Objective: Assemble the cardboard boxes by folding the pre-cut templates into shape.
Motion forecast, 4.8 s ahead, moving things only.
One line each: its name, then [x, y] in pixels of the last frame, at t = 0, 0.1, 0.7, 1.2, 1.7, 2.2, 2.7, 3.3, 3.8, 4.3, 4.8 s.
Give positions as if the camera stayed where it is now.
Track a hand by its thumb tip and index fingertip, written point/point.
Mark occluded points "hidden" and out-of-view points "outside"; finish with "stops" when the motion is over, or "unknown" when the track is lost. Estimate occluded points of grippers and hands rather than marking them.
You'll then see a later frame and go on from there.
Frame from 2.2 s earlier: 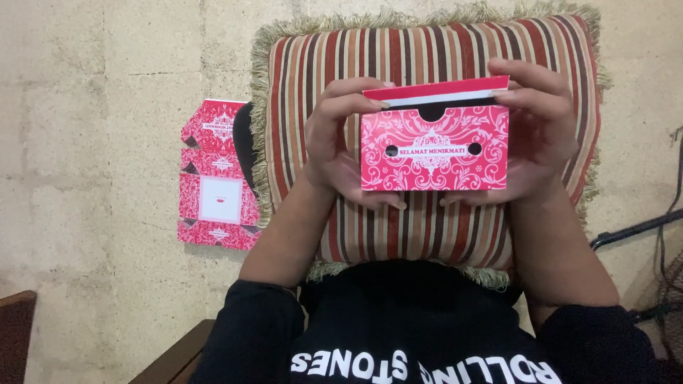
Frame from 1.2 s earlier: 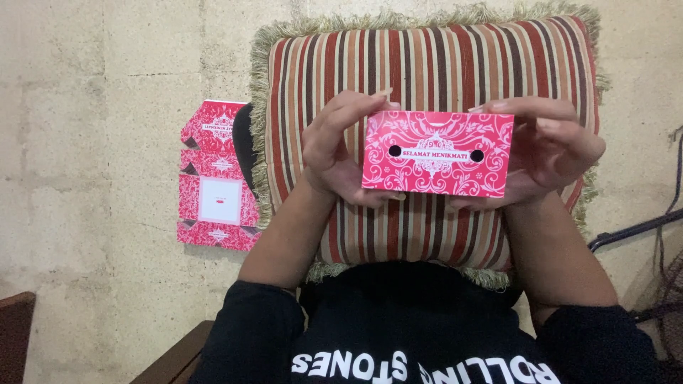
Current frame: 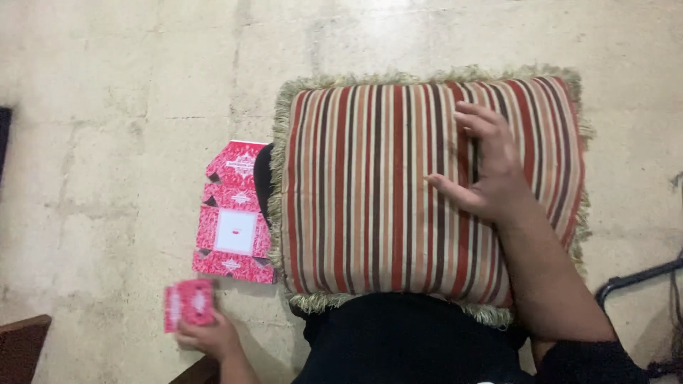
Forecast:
assembled pink patterned box: [189, 305] [201, 310] [194, 343] [188, 362] [188, 362] [155, 335] [144, 339] stops
pink pre-cut box template: [239, 210] [239, 210] [239, 210] [239, 210] [239, 210] [239, 210] [239, 210] [239, 210] [226, 236] [166, 202] [126, 110]
left hand: [210, 311]/[179, 322] [239, 318]/[206, 323] [207, 325]/[188, 354] [271, 273]/[230, 257] [206, 300]/[167, 330] [184, 302]/[156, 317] [234, 260]/[193, 268] [263, 273]/[258, 261] [254, 268]/[252, 262] [150, 231]/[148, 229] [98, 149]/[94, 145]
right hand: [431, 178]/[457, 116] [428, 176]/[450, 117] [443, 147]/[485, 112] [450, 152]/[489, 118] [451, 147]/[490, 114] [452, 145]/[489, 112] [455, 146]/[491, 113] [452, 147]/[489, 115] [454, 148]/[491, 114] [452, 151]/[487, 117] [448, 153]/[485, 116]

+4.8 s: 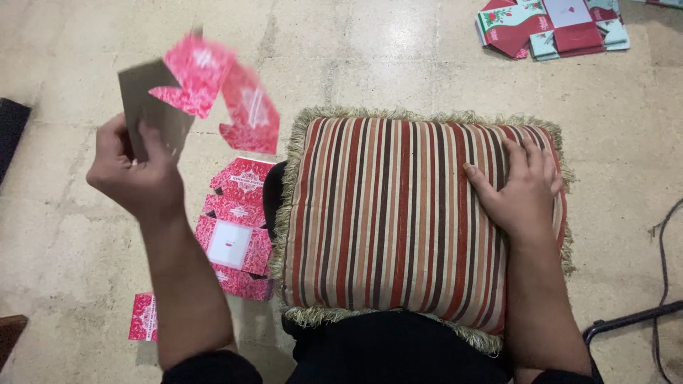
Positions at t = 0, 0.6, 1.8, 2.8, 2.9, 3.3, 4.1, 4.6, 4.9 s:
pink pre-cut box template: [192, 91] [446, 172] [422, 205] [454, 176] [459, 174] [430, 218] [433, 193] stops
left hand: [144, 124]/[142, 120] [347, 194]/[333, 183] [349, 193]/[319, 171] [328, 176]/[313, 150] [326, 177]/[314, 153] [323, 221]/[332, 216] [329, 172]/[304, 137] [376, 199]/[375, 160] [403, 226]/[386, 165]
right hand: [466, 171]/[504, 141] [521, 190]/[550, 168] [529, 215]/[553, 191] [603, 197]/[612, 202] [607, 200]/[615, 204] [584, 242]/[562, 240] [459, 254]/[478, 188] [465, 246]/[473, 200] [462, 249]/[476, 188]

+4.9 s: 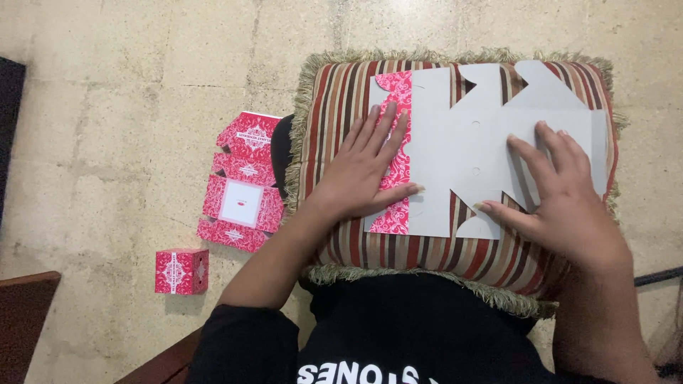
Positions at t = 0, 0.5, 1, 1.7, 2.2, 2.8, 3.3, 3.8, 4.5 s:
pink pre-cut box template: [456, 151] [456, 152] [458, 152] [443, 151] [484, 159] [484, 161] [472, 158] stops
left hand: [422, 186]/[404, 116] [419, 188]/[410, 118] [404, 167]/[393, 110] [357, 127]/[364, 107] [449, 172]/[460, 115] [481, 206]/[483, 140] [425, 135]/[411, 117] [425, 141]/[403, 96] [416, 134]/[396, 116]
right hand: [488, 211]/[510, 141] [480, 207]/[510, 123] [483, 206]/[511, 124] [467, 207]/[504, 126] [575, 142]/[562, 116] [475, 170]/[507, 112] [458, 169]/[491, 109] [434, 172]/[463, 103] [418, 194]/[453, 113]

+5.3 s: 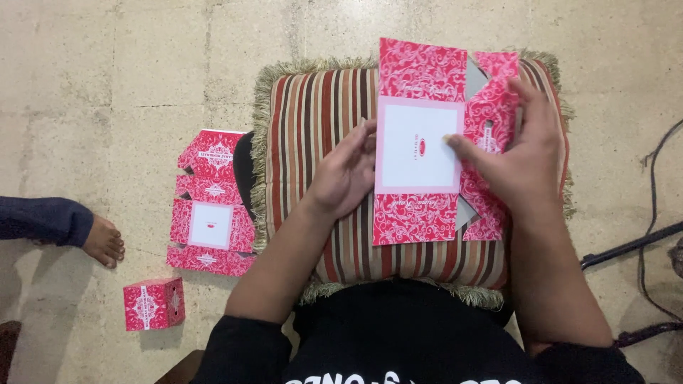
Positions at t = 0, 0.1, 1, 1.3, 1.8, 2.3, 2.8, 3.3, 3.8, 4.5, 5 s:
pink pre-cut box template: [443, 147] [447, 148] [445, 163] [442, 167] [446, 170] [445, 171] [448, 170] [448, 170] [450, 167] [444, 172] [415, 160]
left hand: [361, 128]/[389, 122] [360, 130]/[388, 116] [401, 152]/[357, 95] [403, 158]/[371, 104] [402, 159]/[376, 107] [398, 171]/[377, 113] [395, 183]/[382, 124] [394, 182]/[378, 123] [389, 179]/[362, 115] [417, 182]/[359, 98] [359, 150]/[355, 120]
right hand: [450, 137]/[510, 80] [459, 134]/[524, 80] [486, 154]/[522, 96] [487, 151]/[540, 87] [389, 197]/[407, 133] [384, 200]/[395, 139] [390, 205]/[402, 142] [388, 200]/[394, 142] [483, 156]/[531, 108] [506, 157]/[555, 119] [480, 170]/[501, 128]

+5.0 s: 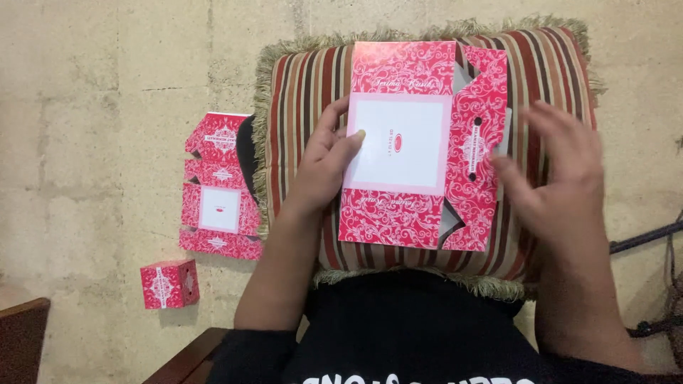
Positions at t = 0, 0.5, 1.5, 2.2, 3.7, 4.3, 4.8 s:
pink pre-cut box template: [423, 145] [416, 135] [413, 134] [416, 121] [406, 107] [406, 110] [408, 112]
left hand: [361, 135]/[358, 102] [454, 188]/[351, 93] [293, 155]/[262, 90] [304, 211]/[302, 147] [386, 178]/[388, 120] [366, 132]/[339, 39] [372, 165]/[375, 129]
right hand: [493, 157]/[519, 109] [475, 174]/[485, 108] [501, 162]/[537, 131] [406, 221]/[404, 129] [397, 159]/[398, 124] [398, 155]/[409, 103] [390, 148]/[386, 90]

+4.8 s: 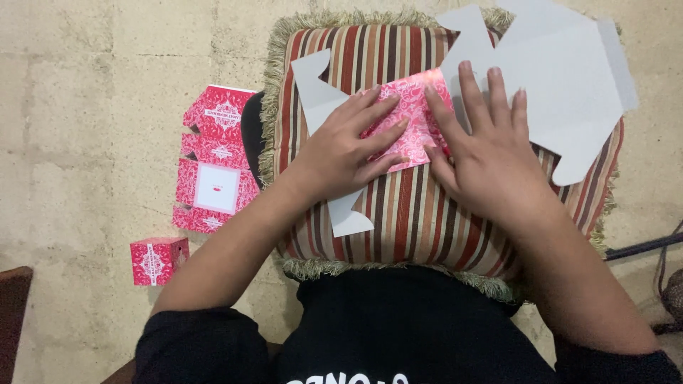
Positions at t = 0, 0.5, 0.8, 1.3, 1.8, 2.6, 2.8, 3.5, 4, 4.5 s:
pink pre-cut box template: [448, 110] [445, 114] [443, 118] [448, 120] [456, 117] [464, 123] [467, 122] [463, 123] [467, 125] [469, 124]
left hand: [401, 163]/[409, 125] [411, 154]/[414, 90] [412, 158]/[413, 96] [416, 163]/[416, 96] [451, 168]/[455, 83] [452, 157]/[450, 82] [457, 168]/[461, 73] [445, 166]/[445, 70] [441, 163]/[440, 74] [427, 168]/[424, 81]
right hand: [425, 148]/[426, 83] [418, 149]/[415, 86] [417, 150]/[413, 92] [428, 156]/[423, 96] [437, 151]/[439, 91] [448, 143]/[449, 74] [448, 142]/[453, 70] [447, 150]/[445, 86] stops

